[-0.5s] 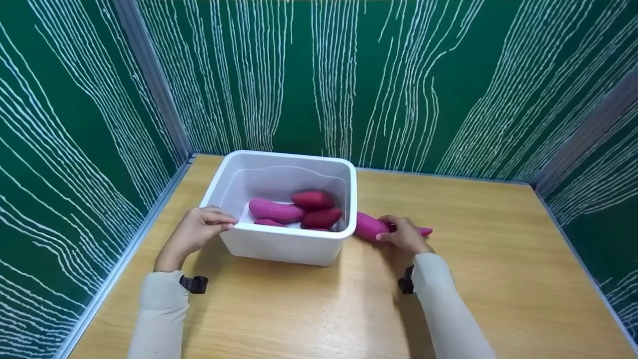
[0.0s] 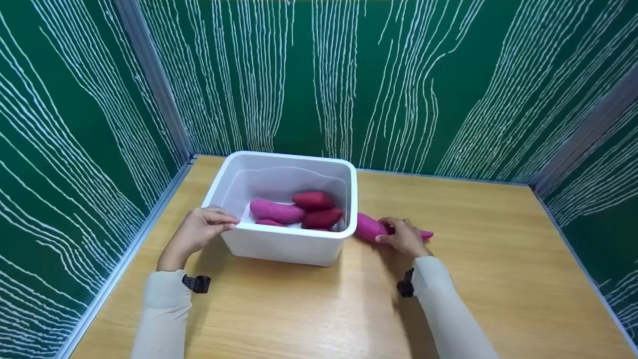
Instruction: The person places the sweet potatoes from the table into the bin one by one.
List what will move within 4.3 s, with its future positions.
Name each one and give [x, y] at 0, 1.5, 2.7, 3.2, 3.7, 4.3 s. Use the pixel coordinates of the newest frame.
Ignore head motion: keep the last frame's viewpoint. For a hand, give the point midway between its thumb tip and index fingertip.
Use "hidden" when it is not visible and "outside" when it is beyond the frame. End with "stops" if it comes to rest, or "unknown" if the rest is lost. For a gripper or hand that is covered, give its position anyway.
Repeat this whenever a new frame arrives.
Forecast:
long magenta sweet potato: [383, 231] [391, 211] [390, 187] [380, 177] [365, 171] [344, 168]
right hand: [390, 228] [401, 208] [399, 183] [390, 173] [375, 168] [357, 165]

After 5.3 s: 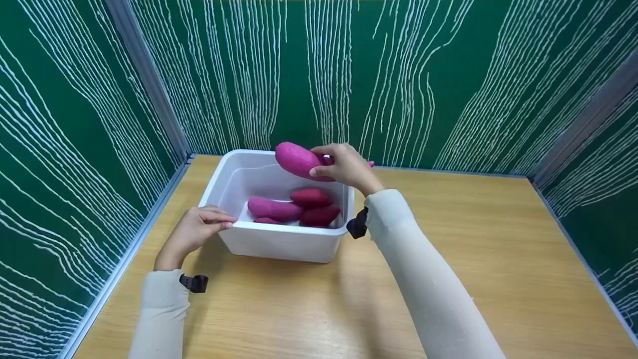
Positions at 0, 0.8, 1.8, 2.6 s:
long magenta sweet potato: [311, 164] [296, 167] [285, 219] [285, 219]
right hand: [322, 162] [308, 163] [305, 175] [312, 173]

